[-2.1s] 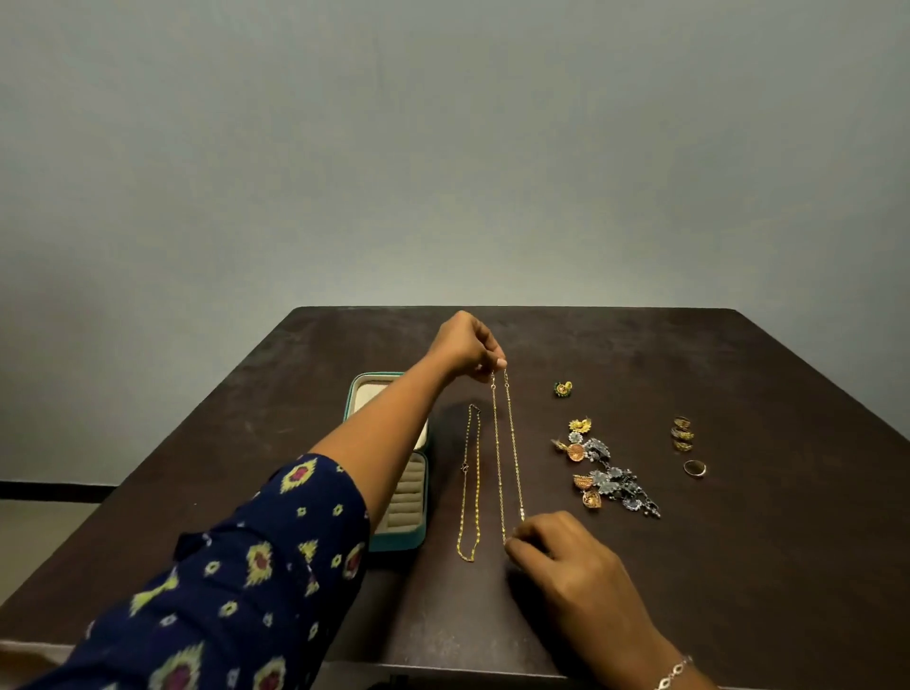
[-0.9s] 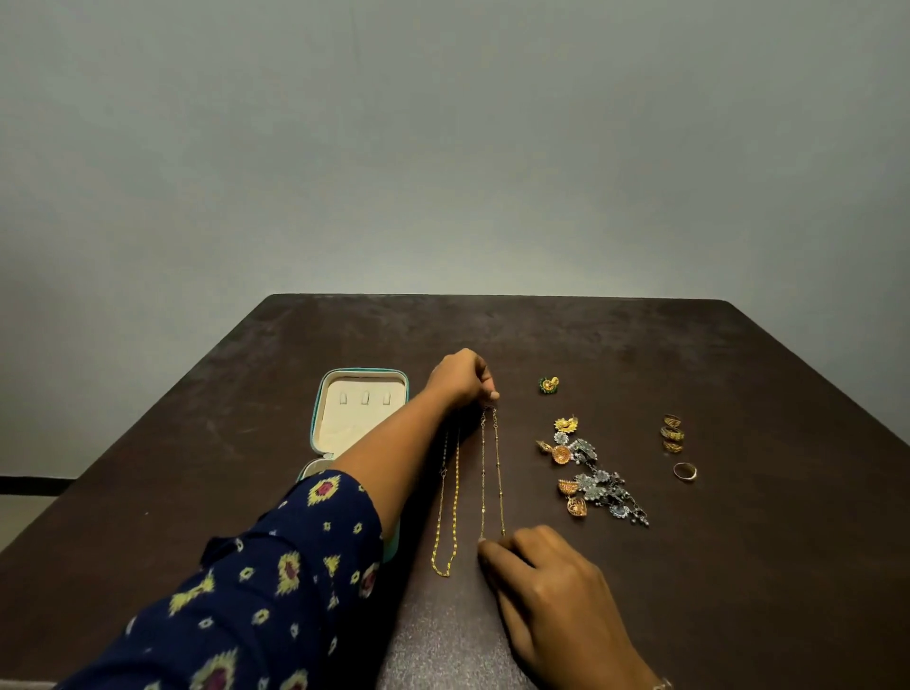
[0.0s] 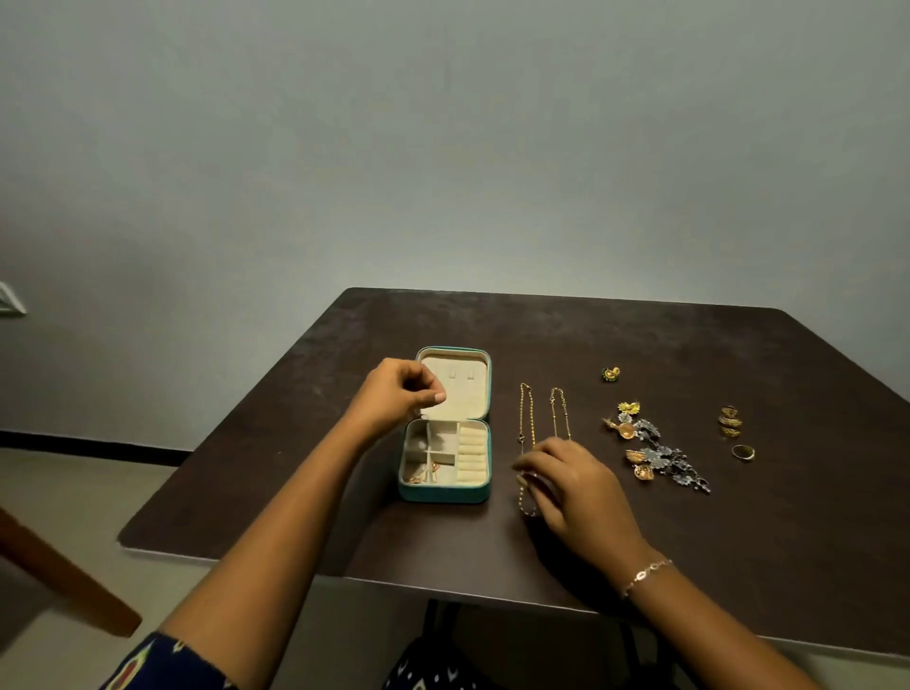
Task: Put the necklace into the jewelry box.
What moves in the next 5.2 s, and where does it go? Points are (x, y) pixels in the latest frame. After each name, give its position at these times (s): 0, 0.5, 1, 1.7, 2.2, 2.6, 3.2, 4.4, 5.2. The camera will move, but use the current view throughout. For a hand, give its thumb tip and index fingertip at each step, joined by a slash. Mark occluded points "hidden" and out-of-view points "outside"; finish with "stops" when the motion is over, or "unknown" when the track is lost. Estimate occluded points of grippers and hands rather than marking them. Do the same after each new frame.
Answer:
thin necklace with ring pendant: (425, 471) hidden hidden (414, 421) (418, 401) (433, 414) (436, 411) (456, 399) (462, 385)
left hand: (443, 395)/(445, 397) (401, 446)/(406, 440) (389, 435)/(398, 433) (412, 413)/(417, 401) (409, 389)/(418, 380) (431, 417)/(434, 408) (447, 418)/(445, 410) (450, 396)/(450, 407) (419, 358)/(424, 382)
right hand: (521, 478)/(514, 475) (409, 466)/(407, 454) (406, 454)/(411, 446) (419, 394)/(417, 392) (436, 405)/(429, 403) (447, 421)/(441, 409) (461, 413)/(454, 402) (473, 391)/(460, 382) (515, 377)/(496, 369)

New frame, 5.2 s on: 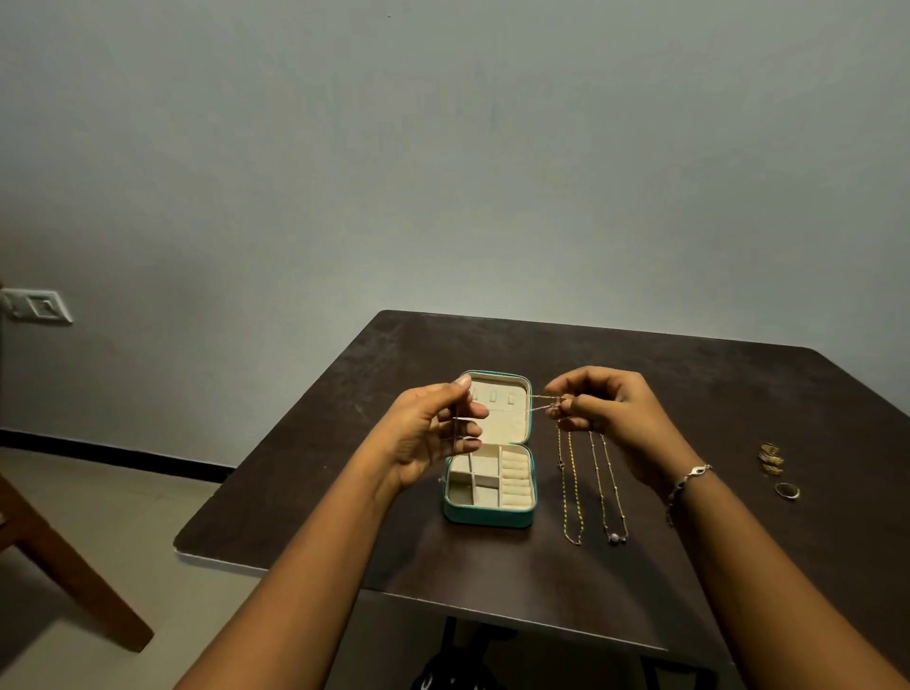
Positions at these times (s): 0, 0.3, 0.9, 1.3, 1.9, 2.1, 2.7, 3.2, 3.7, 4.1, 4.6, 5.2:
thin necklace with ring pendant: (515, 405) (517, 408) (534, 421) (536, 430) (552, 424) (565, 420) (616, 441) (634, 462) (630, 475) (644, 473) stops
left hand: (473, 378)/(478, 401) (482, 412)/(487, 419) (467, 434)/(470, 439) (440, 437)/(451, 438) (447, 389)/(455, 386) (473, 366)/(482, 362) (579, 361)/(591, 358) (615, 388)/(627, 391) (609, 411)/(623, 420) (613, 407)/(621, 410) (587, 398)/(591, 399) (564, 393)/(569, 389)
right hand: (564, 401)/(546, 392) (577, 397)/(561, 386) (616, 398)/(603, 389) (639, 420)/(623, 412) (662, 452)/(657, 443) (670, 482)/(662, 475) (658, 542)/(659, 550) (650, 550)/(654, 563) (660, 572)/(655, 565) (657, 558)/(654, 552) (630, 570)/(624, 572) (574, 539)/(577, 537)

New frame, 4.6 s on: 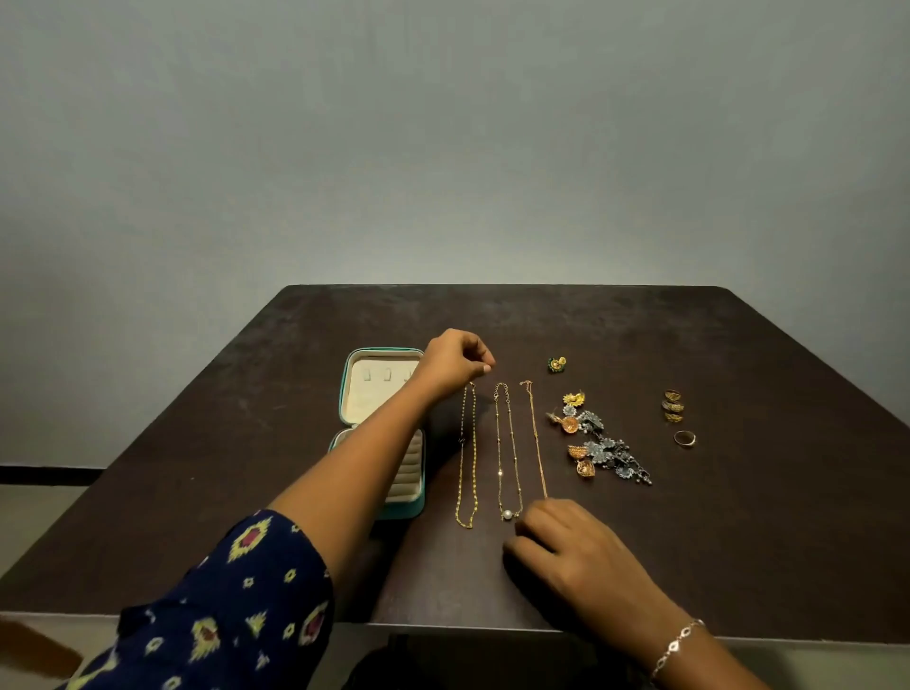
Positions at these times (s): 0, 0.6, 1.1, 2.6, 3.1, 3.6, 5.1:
gold twisted chain necklace: (468, 457) (468, 457) (468, 457) (466, 439) (458, 480) (447, 582) (493, 517)
left hand: (484, 365)/(490, 365) (461, 362)/(467, 357) (467, 366)/(473, 361) (447, 332)/(463, 338) (428, 369)/(450, 365) (438, 484)/(454, 471) (439, 489)/(451, 475)
right hand: (515, 548)/(513, 548) (462, 521)/(469, 516) (453, 530)/(470, 521) (460, 571)/(455, 556) (507, 542)/(485, 527) (476, 626)/(453, 500) (556, 506)/(542, 508)

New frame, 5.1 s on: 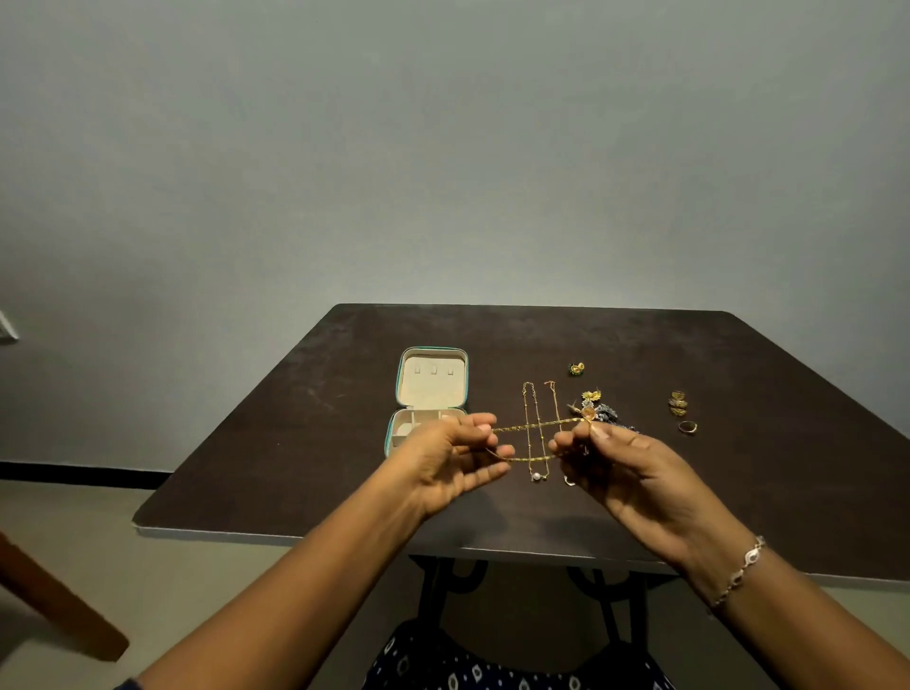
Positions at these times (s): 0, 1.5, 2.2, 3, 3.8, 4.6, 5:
teal jewelry box: (429, 408) (444, 427) (444, 427) (439, 427) (432, 424) (434, 428) (439, 421)
gold twisted chain necklace: (535, 441) (539, 462) (442, 395) (438, 398) (440, 401) (440, 409) (440, 409)
left hand: (489, 436)/(499, 424) (412, 412)/(411, 384) (416, 413)/(418, 391) (418, 413)/(424, 393) (417, 412)/(422, 392) (415, 411)/(417, 394) (409, 414)/(418, 404)
right hand: (580, 428)/(570, 435) (540, 422)/(531, 441) (428, 355)/(428, 362) (438, 377)/(429, 362) (445, 381)/(435, 367) (548, 432)/(539, 426) (534, 465)/(538, 460)

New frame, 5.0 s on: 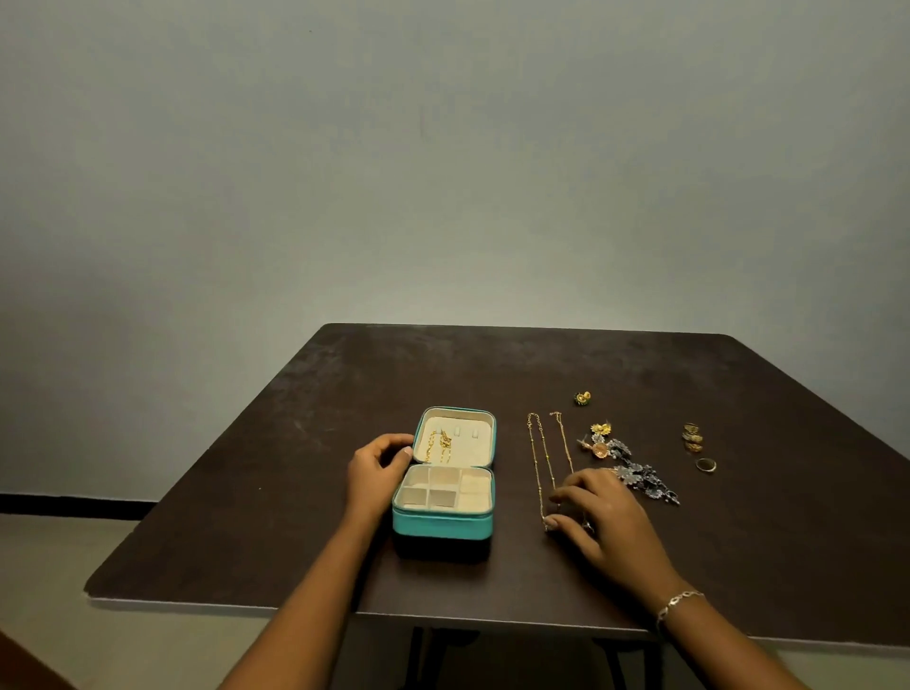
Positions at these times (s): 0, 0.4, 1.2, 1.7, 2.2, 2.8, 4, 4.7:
teal jewelry box: (448, 472) (466, 486) stops
gold necklace with pearl: (542, 467) (542, 467) (542, 467) (542, 467) (545, 466) (555, 547) (558, 551) (573, 525)
left hand: (407, 451)/(416, 441) (414, 398)/(421, 390) (533, 415)/(528, 404) (522, 392)/(522, 392) (512, 370)/(526, 376) (528, 442)/(542, 431) (574, 505)/(588, 489) (508, 500)/(528, 482)
right hand: (549, 514)/(551, 506) (545, 531)/(551, 526) (548, 526)/(555, 528) (548, 527)/(562, 529) (557, 566)/(560, 556) (613, 525)/(607, 545) (588, 580)/(573, 513) (671, 564)/(609, 524)

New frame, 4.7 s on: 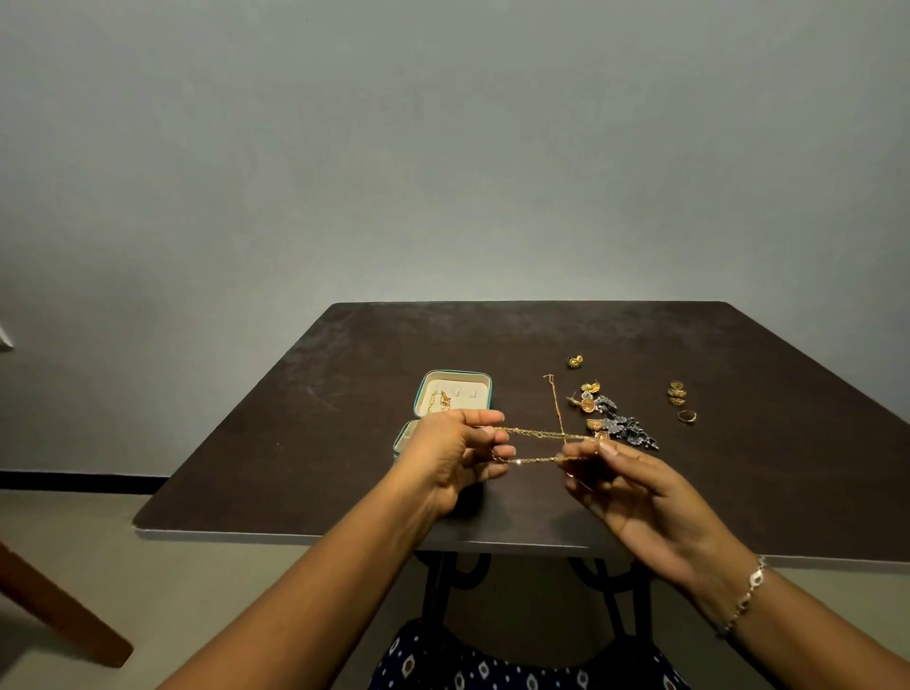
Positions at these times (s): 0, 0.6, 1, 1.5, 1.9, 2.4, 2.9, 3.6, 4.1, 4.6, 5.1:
teal jewelry box: (441, 410) (441, 410) (441, 410) (437, 420) (431, 412) (429, 409) (429, 407) (426, 405) (423, 404) (430, 413) (441, 419)
gold necklace with pearl: (540, 447) (594, 468) (579, 429) (501, 390) (462, 382) (449, 388) (455, 391) (453, 396) stops
left hand: (491, 436)/(507, 420) (406, 389)/(412, 382) (417, 408)/(409, 398) (432, 429)/(418, 388) (429, 427)/(419, 377) (427, 430)/(425, 383) (430, 430)/(427, 385) (433, 428)/(427, 386) (435, 427)/(423, 381) (429, 427)/(410, 378) (419, 428)/(415, 390)
right hand: (614, 466)/(574, 448) (625, 429)/(611, 438) (582, 396)/(574, 409) (505, 357)/(500, 368) (466, 346)/(460, 356) (452, 356)/(450, 364) (450, 353)/(449, 347) (460, 391)/(453, 364) (459, 347)/(456, 339) (535, 373)/(531, 369) (597, 475)/(586, 466)

